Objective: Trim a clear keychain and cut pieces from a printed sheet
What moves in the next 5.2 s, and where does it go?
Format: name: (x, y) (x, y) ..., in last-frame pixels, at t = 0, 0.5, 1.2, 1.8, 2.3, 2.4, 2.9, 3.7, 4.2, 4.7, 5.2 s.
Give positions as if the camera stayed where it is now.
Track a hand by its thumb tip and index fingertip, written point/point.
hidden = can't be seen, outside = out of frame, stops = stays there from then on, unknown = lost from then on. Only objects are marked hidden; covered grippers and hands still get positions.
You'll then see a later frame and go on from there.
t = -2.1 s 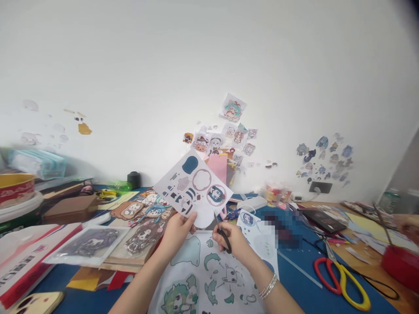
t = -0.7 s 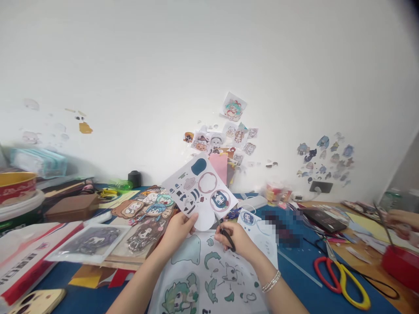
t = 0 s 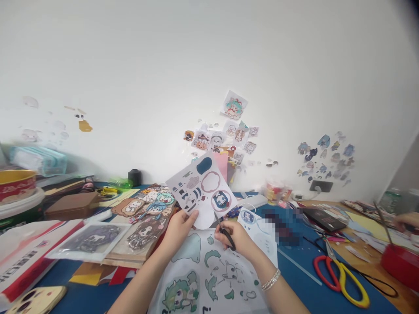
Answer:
printed sheet with circles and dark shapes: (202, 190) (204, 191) (204, 191) (205, 192) (206, 191) (206, 191) (206, 192) (208, 193) (214, 196) stops
white paper circle: (204, 216) (204, 217) (204, 218) (203, 219) (204, 220) (204, 220) (205, 221) (204, 219) (209, 229) stops
left hand: (201, 210)/(194, 221) (201, 211)/(192, 221) (201, 212)/(194, 222) (200, 213)/(192, 222) (201, 213)/(192, 223) (201, 213)/(192, 222) (201, 213)/(198, 220) (200, 213)/(192, 224) (207, 221)/(204, 228) stops
right hand: (214, 235)/(217, 236) (214, 236)/(217, 237) (214, 237)/(217, 238) (215, 238)/(217, 239) (215, 239)/(218, 238) (215, 238)/(218, 238) (216, 238)/(218, 238) (220, 241)/(217, 241) (222, 238)/(222, 248) (219, 240)/(220, 243) (219, 241)/(221, 243)

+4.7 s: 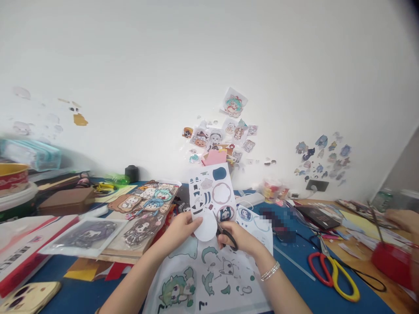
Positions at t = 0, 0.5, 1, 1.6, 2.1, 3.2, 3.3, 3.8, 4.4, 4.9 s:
printed sheet with circles and dark shapes: (213, 193) (213, 192) (213, 193) (213, 193) (213, 194) (219, 187) (219, 188) (220, 188) stops
right hand: (216, 237)/(217, 240) (216, 238)/(218, 240) (216, 239)/(218, 239) (216, 242)/(217, 239) (215, 242)/(217, 239) (208, 236)/(208, 232) (208, 237)/(208, 231) (208, 239)/(211, 233) stops

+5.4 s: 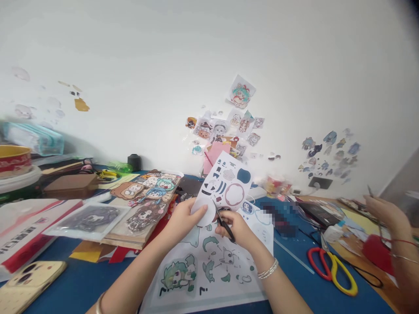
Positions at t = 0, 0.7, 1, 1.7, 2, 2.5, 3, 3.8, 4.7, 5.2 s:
printed sheet with circles and dark shapes: (226, 184) (228, 185) (230, 186) (230, 187) (232, 193) (232, 194) (233, 195) (233, 195) (235, 197) (235, 199)
left hand: (207, 206)/(207, 208) (207, 207)/(207, 210) (207, 207)/(208, 210) (210, 205)/(207, 211) (212, 206)/(206, 216) (212, 207)/(208, 217) (212, 207)/(206, 216) (212, 208)/(208, 214) (212, 209)/(208, 217) (212, 209)/(208, 217)

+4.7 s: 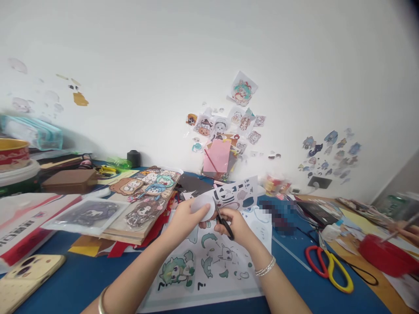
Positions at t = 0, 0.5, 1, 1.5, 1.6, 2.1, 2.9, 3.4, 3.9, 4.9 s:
printed sheet with circles and dark shapes: (234, 194) (234, 196) (233, 196) (230, 195) (229, 193) (236, 198) (236, 201) (234, 202) (234, 204) (236, 207)

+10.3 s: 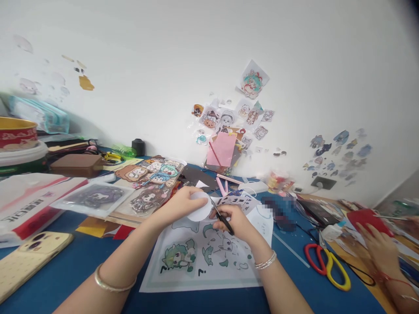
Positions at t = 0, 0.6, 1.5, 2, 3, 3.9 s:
left hand: (210, 200)/(206, 205) (210, 200)/(206, 206) (210, 204)/(208, 211) (209, 206)/(206, 214) (209, 199)/(208, 203) (208, 198)/(208, 200)

